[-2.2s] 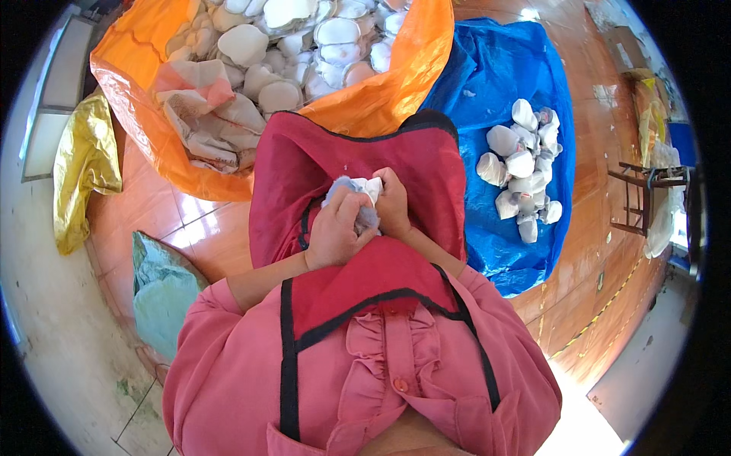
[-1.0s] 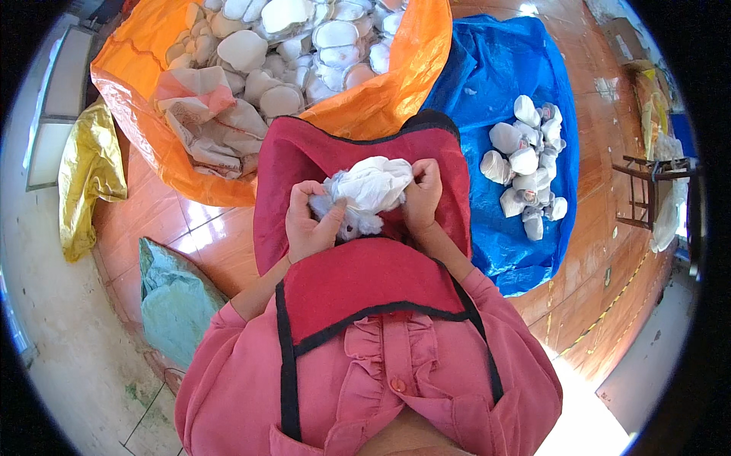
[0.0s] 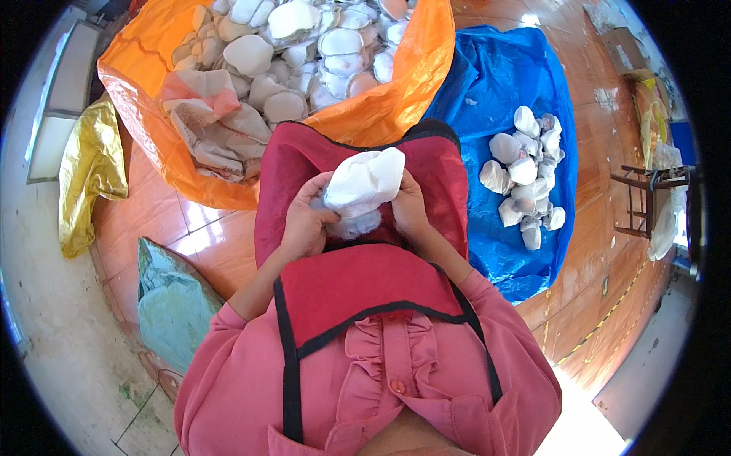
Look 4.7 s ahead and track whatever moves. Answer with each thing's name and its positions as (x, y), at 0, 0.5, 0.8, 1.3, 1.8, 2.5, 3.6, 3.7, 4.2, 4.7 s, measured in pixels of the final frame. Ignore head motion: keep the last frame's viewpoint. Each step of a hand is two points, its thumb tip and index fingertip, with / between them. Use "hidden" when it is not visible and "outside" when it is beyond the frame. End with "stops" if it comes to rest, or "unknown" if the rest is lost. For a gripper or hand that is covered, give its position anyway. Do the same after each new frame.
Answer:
grey and white plush doll with a printed face: (360, 192) (356, 188) (365, 206) (371, 207) (358, 179) (367, 183) (358, 171) (356, 171) (369, 180) (364, 179)
left hand: (338, 218)/(332, 174) (326, 203)/(318, 166) (338, 206)/(345, 184) (348, 220)/(366, 179) (356, 204)/(345, 160) (353, 195)/(348, 165) (362, 180)/(347, 150) (359, 176)/(343, 147) (364, 179)/(355, 158) (362, 183)/(351, 159)
right hand: (379, 180)/(376, 163) (376, 180)/(378, 158) (377, 192)/(376, 175) (385, 181)/(378, 177) (381, 173)/(380, 166) (393, 168)/(384, 172) (368, 194)/(360, 180) (378, 184)/(365, 176) (381, 179)/(374, 182) (382, 177)/(374, 179)

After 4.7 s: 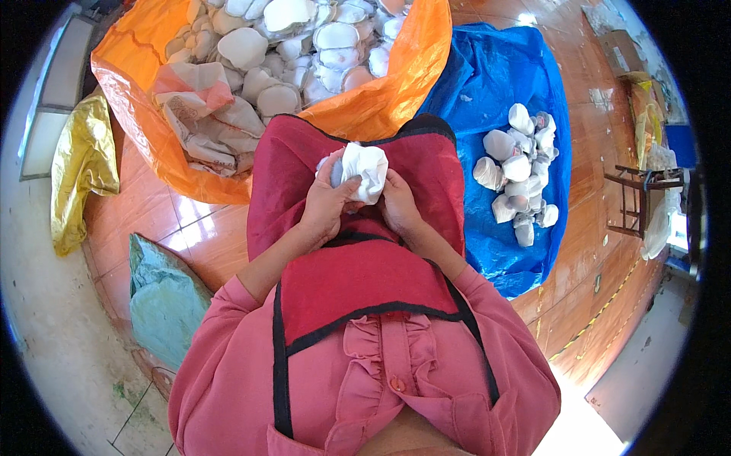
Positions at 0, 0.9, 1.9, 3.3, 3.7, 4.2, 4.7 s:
grey and white plush doll with a printed face: (359, 173) (354, 169) (366, 178) (367, 167) (358, 169) (332, 164) (347, 166)
left hand: (357, 178)/(345, 153) (354, 174)/(340, 148) (359, 183)/(356, 152) (330, 167)/(323, 147) (325, 180)/(318, 152) (321, 172)/(307, 156) (351, 189)/(346, 170)
right hand: (376, 172)/(369, 174) (378, 170)/(369, 170) (377, 172)/(373, 173) (395, 175)/(393, 151) (376, 195)/(383, 173) (381, 204)/(389, 169) (346, 222)/(345, 197)

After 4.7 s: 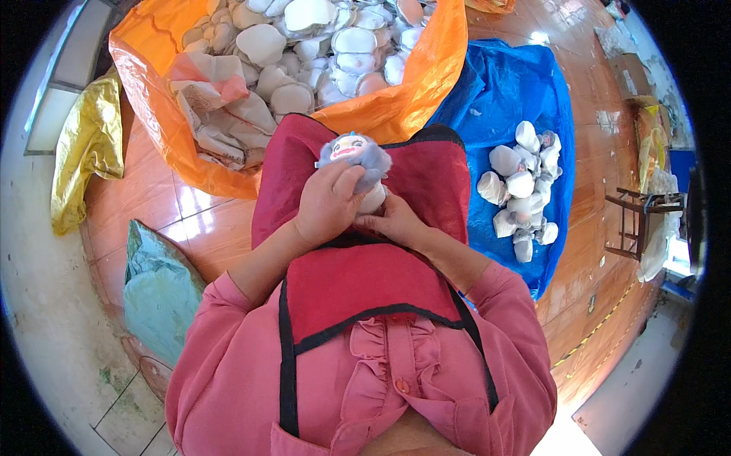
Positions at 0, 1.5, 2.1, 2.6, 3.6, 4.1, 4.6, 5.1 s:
grey and white plush doll with a printed face: (360, 169) (360, 205) (368, 196) (370, 202) (378, 224) (386, 204) (386, 189) (356, 175)
left hand: (362, 191)/(360, 172) (330, 191)/(346, 172) (342, 198)/(355, 179) (370, 195)/(368, 174) (373, 216)/(376, 203) (369, 201)/(362, 184) (382, 177)/(376, 152) (357, 176)/(346, 130)
right hand: (354, 224)/(354, 199) (376, 240)/(365, 225) (388, 188)/(386, 179) (384, 192)/(382, 176) (404, 218)/(398, 211) (409, 191)/(399, 180) (419, 171)/(408, 157) (408, 192)/(399, 182)

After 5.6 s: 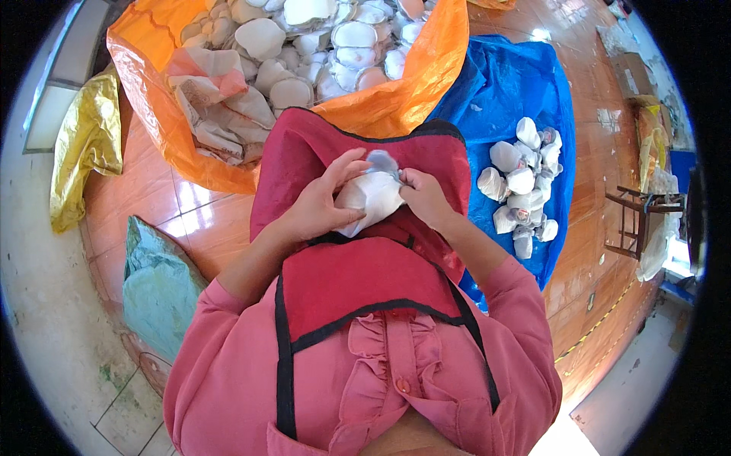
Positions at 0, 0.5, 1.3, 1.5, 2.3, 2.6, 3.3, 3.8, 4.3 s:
grey and white plush doll with a printed face: (370, 193) (375, 190) (368, 192) (366, 191) (364, 180) (355, 182) (354, 186) (357, 169) (359, 189)
left hand: (362, 212)/(361, 154) (351, 207)/(352, 186) (339, 196)/(340, 182) (326, 185)/(329, 179) (349, 195)/(343, 180) (350, 169)/(341, 164) (352, 182)/(349, 186) (370, 190)/(364, 188) (357, 208)/(357, 172)
right hand: (400, 190)/(394, 185) (397, 200)/(392, 190) (392, 206)/(391, 197) (395, 204)/(396, 196) (392, 193)/(391, 178) (374, 200)/(378, 148) (370, 177)/(363, 160) (378, 197)/(365, 181) (382, 197)/(369, 181)

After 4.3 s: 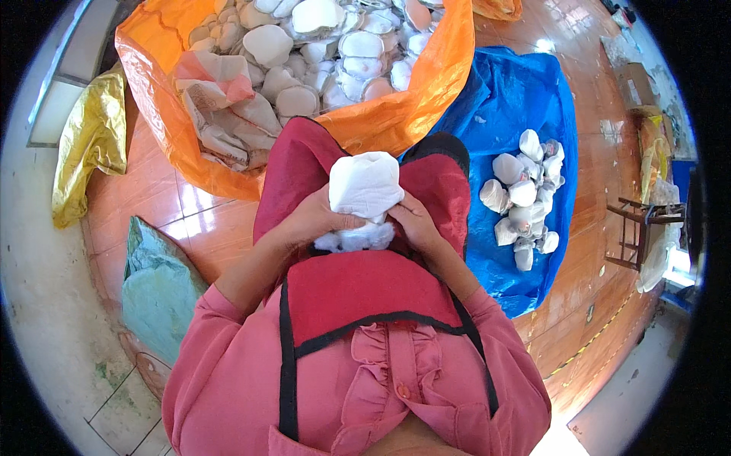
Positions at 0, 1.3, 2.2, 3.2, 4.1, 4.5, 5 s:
left hand: (361, 218)/(362, 182) (358, 224)/(359, 206) (360, 214)/(364, 185) (344, 223)/(355, 196) (364, 201)/(359, 176) (357, 201)/(358, 188) (355, 204)/(363, 196)
right hand: (385, 208)/(373, 192) (365, 206)/(364, 182) (385, 198)/(377, 177) (392, 191)/(384, 187) (397, 186)/(394, 192) (392, 187)/(386, 190) (388, 188)/(387, 190)

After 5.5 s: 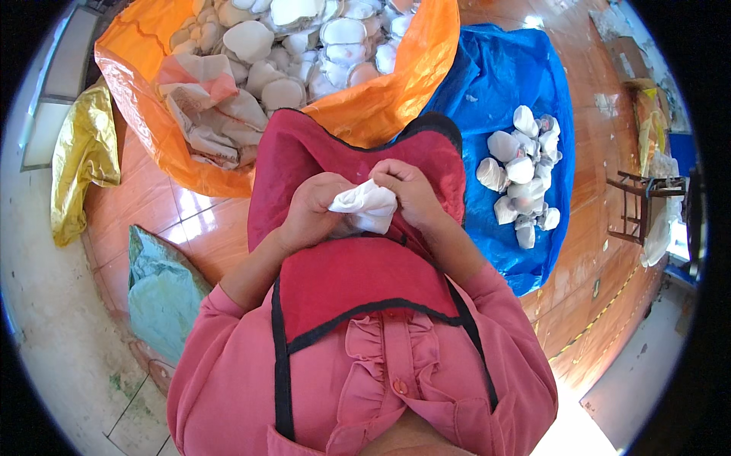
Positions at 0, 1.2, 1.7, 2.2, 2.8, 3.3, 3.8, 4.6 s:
grey and white plush doll with a printed face: (365, 209) (351, 201) (371, 174) (393, 160) (368, 170) (374, 178) (378, 179) (370, 175)
left hand: (352, 208)/(361, 199) (342, 208)/(346, 184) (359, 191)/(369, 180) (362, 171)/(358, 142) (358, 176)/(352, 151) (358, 190)/(366, 180) (364, 199)/(362, 193) (364, 174)/(361, 158)
right hand: (374, 176)/(376, 181) (372, 194)/(381, 185) (422, 166)/(370, 166) (404, 179)/(405, 150) (397, 177)/(376, 160) (395, 173)/(379, 149) (388, 159)/(384, 151) (387, 166)/(390, 139)

